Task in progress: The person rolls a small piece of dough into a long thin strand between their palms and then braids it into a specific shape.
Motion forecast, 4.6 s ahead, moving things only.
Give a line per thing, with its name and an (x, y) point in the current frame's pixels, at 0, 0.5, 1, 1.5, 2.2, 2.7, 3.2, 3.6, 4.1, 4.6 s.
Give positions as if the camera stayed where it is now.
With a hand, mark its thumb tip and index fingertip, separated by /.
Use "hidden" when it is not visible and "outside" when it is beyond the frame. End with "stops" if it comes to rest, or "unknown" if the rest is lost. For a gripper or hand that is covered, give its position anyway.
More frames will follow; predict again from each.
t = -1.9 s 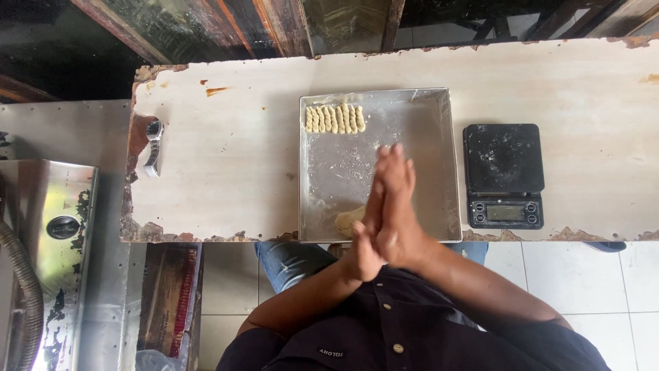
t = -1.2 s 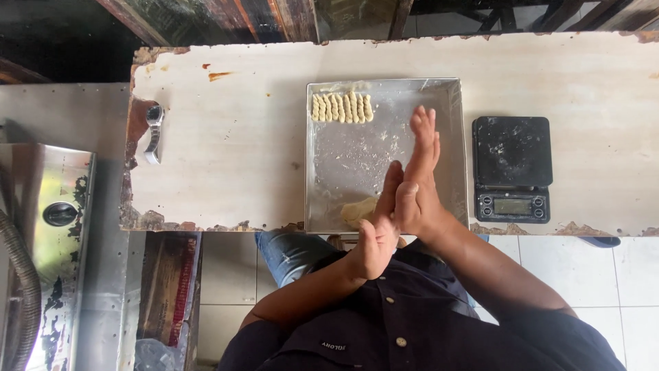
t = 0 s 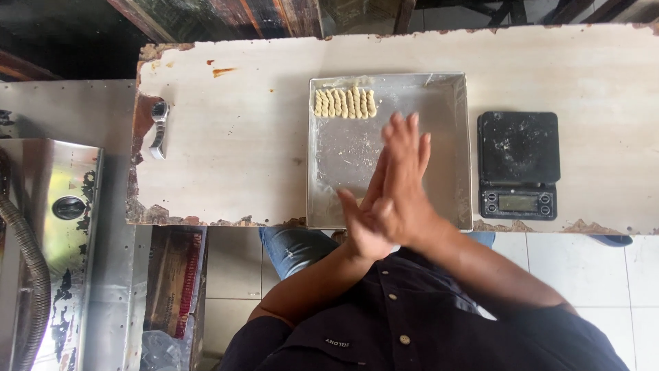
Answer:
left hand: (355, 208)/(385, 143) (335, 182)/(379, 135) (357, 207)/(391, 149) (354, 196)/(394, 136) (353, 206)/(390, 147) (342, 197)/(387, 137) (357, 223)/(360, 157) (337, 191)/(385, 133) (332, 174)/(388, 138) (326, 162)/(388, 132)
right hand: (416, 190)/(405, 108) (369, 239)/(373, 157) (401, 209)/(412, 121) unknown

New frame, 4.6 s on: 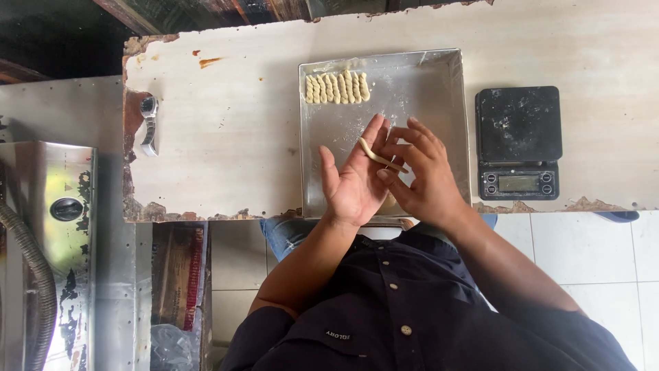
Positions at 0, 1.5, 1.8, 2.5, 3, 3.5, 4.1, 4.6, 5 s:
small thin dough strand: (379, 158) (389, 137) (383, 148) (381, 150) (382, 152) (376, 149) (375, 150) (380, 151) (375, 151)
left hand: (317, 151)/(380, 117) (384, 136)/(384, 130) (384, 137)/(382, 135) (382, 141)/(379, 138) (379, 142)/(378, 135) (372, 140)/(370, 136) (371, 140)/(370, 135) (374, 144)/(373, 138) (369, 140)/(369, 139)
right hand: (377, 173)/(383, 147) (378, 165)/(396, 133) (372, 162)/(389, 141) (383, 153)/(383, 147) (390, 148)/(390, 141) (381, 156)/(381, 147) (382, 157)/(380, 148) (388, 149)/(385, 147) (374, 163)/(378, 151)

